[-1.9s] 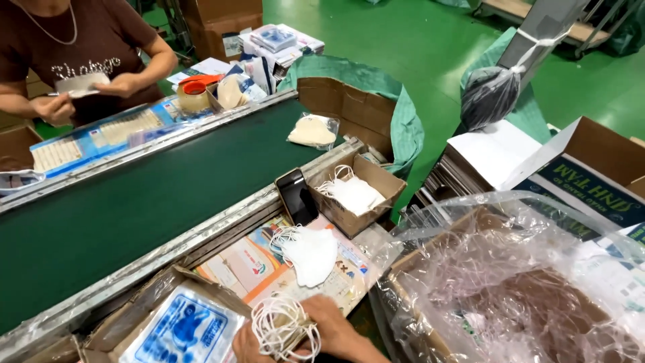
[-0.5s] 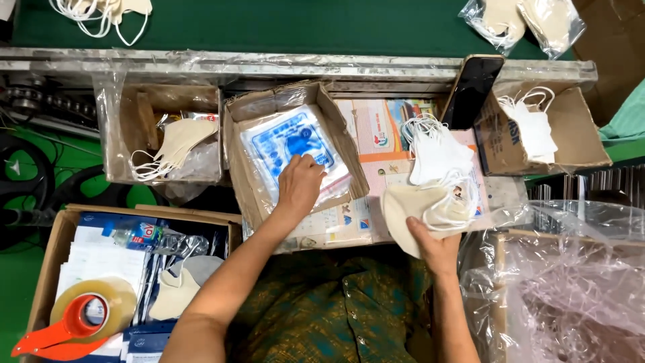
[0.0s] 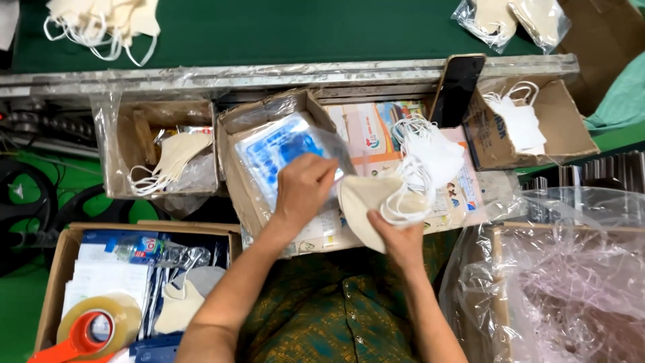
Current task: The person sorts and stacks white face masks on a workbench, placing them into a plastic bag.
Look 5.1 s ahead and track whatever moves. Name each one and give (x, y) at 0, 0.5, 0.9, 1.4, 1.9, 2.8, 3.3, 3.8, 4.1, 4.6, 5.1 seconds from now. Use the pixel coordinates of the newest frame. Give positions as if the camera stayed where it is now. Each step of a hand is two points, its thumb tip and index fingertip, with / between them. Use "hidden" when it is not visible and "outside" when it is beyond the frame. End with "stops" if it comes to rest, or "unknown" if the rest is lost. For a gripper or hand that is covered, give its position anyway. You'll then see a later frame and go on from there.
stack of cream face masks: (381, 207) (398, 211) (405, 207) (399, 217) (396, 239) (392, 235) (400, 252) (405, 231) (429, 78) outside outside
clear printed plastic bag: (307, 161) (385, 185) (411, 208) (403, 214) (403, 233) (398, 227) (405, 246) (404, 226) (429, 70) outside outside
stack of cream face masks: (106, 18) (106, 18) (106, 18) (106, 18) (106, 18) (106, 18) (106, 18) (106, 18) (106, 18) outside (402, 184)
left hand: (334, 168)/(334, 163) (393, 212)/(399, 183) (411, 250)/(439, 176) (401, 222)/(411, 196) (405, 221)/(419, 191) (403, 219)/(404, 174) (404, 225)/(419, 195) (384, 193)/(373, 186) (313, 47)/(285, 4) (225, 23)/(221, 12) (390, 181)/(381, 161)
right hand: (371, 215)/(382, 195) (416, 207)/(420, 182) (420, 231)/(426, 220) (421, 232)/(425, 209) (442, 221)/(443, 207) (636, 315)/outside (455, 242)/(443, 225) (471, 207)/(461, 215) (456, 98)/(467, 101) (415, 154)/(411, 146) (401, 184)/(408, 153)

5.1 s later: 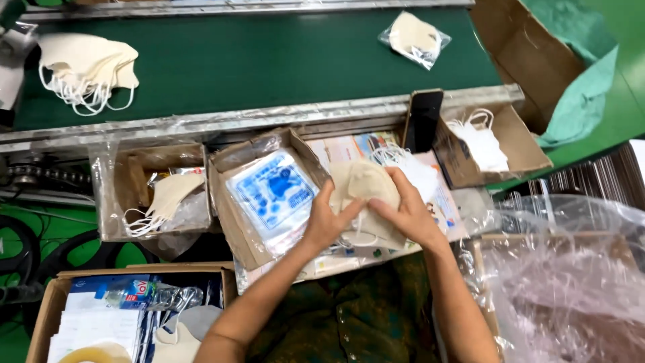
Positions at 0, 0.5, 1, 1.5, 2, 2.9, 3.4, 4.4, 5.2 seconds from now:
stack of cream face masks: (365, 200) (426, 215) (374, 241) (370, 250) (370, 235) (371, 223) (397, 248) (393, 273) (382, 265)
clear printed plastic bag: (272, 194) (272, 194) (272, 194) (272, 194) (274, 191) (347, 212) (392, 241) (393, 256) (382, 257)
left hand: (362, 202)/(352, 185) (377, 270)/(367, 213) (372, 253)/(363, 214) (359, 262)/(360, 255) (320, 211)/(318, 199) (341, 220)/(338, 195) (372, 256)/(376, 209) (388, 256)/(398, 219) (375, 253)/(372, 211)
right hand: (372, 203)/(375, 176) (431, 220)/(442, 207) (372, 253)/(377, 227) (359, 255)/(371, 212) (360, 250)/(369, 227) (362, 234)/(373, 215) (406, 261)/(421, 254) (433, 234)/(438, 222) (572, 327)/(574, 315)

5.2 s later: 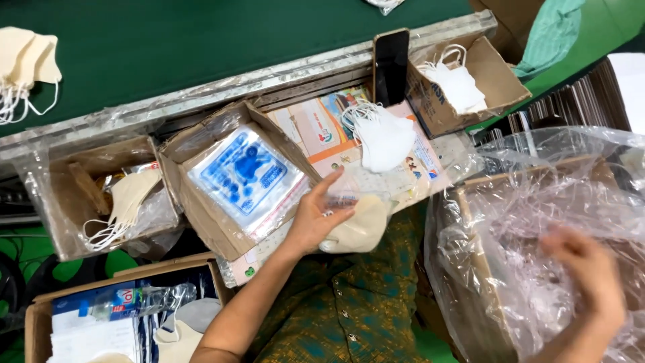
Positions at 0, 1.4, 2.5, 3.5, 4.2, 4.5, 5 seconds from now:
stack of cream face masks: (356, 225) (324, 150) outside outside hidden hidden hidden
clear printed plastic bag: (358, 215) (323, 143) outside outside hidden hidden hidden
stack of cream face masks: (25, 63) (25, 63) (298, 151) (352, 203) (344, 225) (340, 199) (343, 201)
left hand: (351, 212)/(342, 168) (256, 105)/(247, 85) (310, 162)/(304, 132) (349, 219)/(327, 168) (354, 235)/(362, 196) (288, 179)/(283, 169) (264, 163)/(261, 163)
right hand: (551, 246)/(552, 234) (371, 132)/(386, 137) (339, 146)/(334, 114) (352, 215)/(355, 183) (343, 225)/(351, 169) (342, 210)/(347, 194) (344, 213)/(347, 198)

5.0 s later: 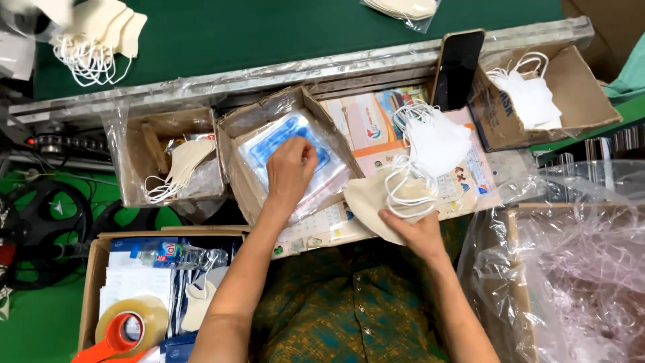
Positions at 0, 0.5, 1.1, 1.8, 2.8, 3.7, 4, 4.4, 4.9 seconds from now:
stack of cream face masks: (388, 203) (404, 188) (429, 223) (414, 217) (432, 253) (500, 234) (478, 245) (449, 261) (414, 187)
clear printed plastic bag: (292, 153) (354, 173) (408, 210) (401, 207) (401, 235) (423, 207) (413, 222) (405, 253) (380, 196)
left hand: (313, 153)/(310, 152) (352, 190)/(347, 166) (389, 218)/(387, 148) (396, 212)/(401, 191) (402, 228)/(411, 186) (424, 208)/(427, 159) (416, 216)/(424, 171) (376, 206)/(395, 199) (360, 162)/(353, 151)
right hand: (383, 216)/(389, 201) (389, 199)/(389, 186) (427, 229)/(430, 217) (419, 213)/(422, 201) (421, 194)/(422, 181) (558, 250)/(589, 217) (464, 220)/(450, 202) (476, 239)/(462, 229) (421, 173)/(449, 183)

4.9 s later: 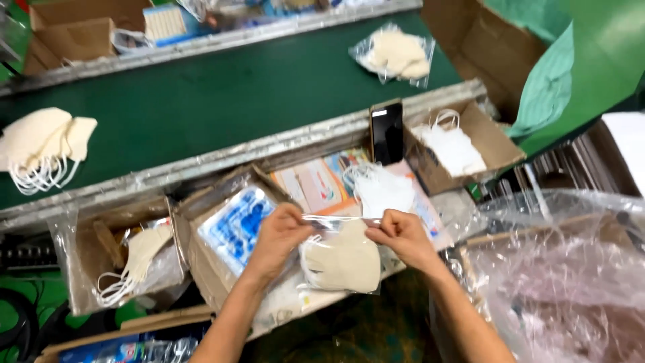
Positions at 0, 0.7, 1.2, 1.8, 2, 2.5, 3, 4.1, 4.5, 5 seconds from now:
stack of cream face masks: (343, 258) (405, 76) stops
clear printed plastic bag: (342, 255) (399, 79) stops
stack of cream face masks: (45, 141) (45, 141) (112, 119) (284, 221) (320, 270) (351, 242) (348, 268) (344, 290) (360, 259) (322, 264)
clear printed plastic bag: (238, 227) (238, 227) (238, 227) (238, 227) (238, 227) (238, 227) (238, 227) (238, 227) (244, 229) (264, 234)
left hand: (310, 230)/(302, 221) (229, 168)/(218, 153) (150, 131)/(115, 106) (288, 222)/(286, 196) (286, 256)/(279, 205) (365, 270)/(353, 235) (355, 291)/(340, 252) (342, 299)/(348, 280) (272, 243)/(273, 247) (285, 241)/(284, 237)
right hand: (369, 230)/(396, 236) (324, 208)/(319, 202) (345, 220)/(336, 219) (317, 205)/(319, 162) (348, 249)/(343, 204) (373, 241)/(385, 222) (355, 291)/(357, 265) (340, 293)/(335, 265) (357, 268)/(363, 255) (320, 273)/(328, 252)

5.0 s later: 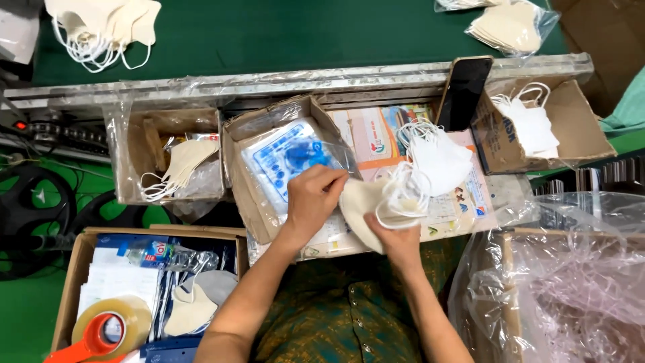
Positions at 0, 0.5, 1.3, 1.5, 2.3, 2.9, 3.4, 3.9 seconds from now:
stack of cream face masks: (381, 209) (381, 221) (413, 221) (423, 228) (423, 263) (420, 231) (429, 256) (433, 287)
clear printed plastic bag: (317, 166) (378, 204) (414, 212) (422, 216) (424, 245) (415, 221) (426, 245) (428, 281)
left hand: (344, 177)/(343, 173) (375, 210)/(384, 185) (423, 238)/(435, 212) (415, 230)/(428, 202) (421, 248)/(447, 200) (411, 221)/(408, 167) (419, 237)/(429, 194) (393, 219)/(399, 228)
right hand: (368, 219)/(379, 200) (390, 209)/(409, 192) (421, 237)/(427, 226) (436, 235)/(441, 216) (456, 212)/(461, 198) (607, 314)/(624, 294) (472, 246)/(462, 228) (502, 272)/(484, 271)

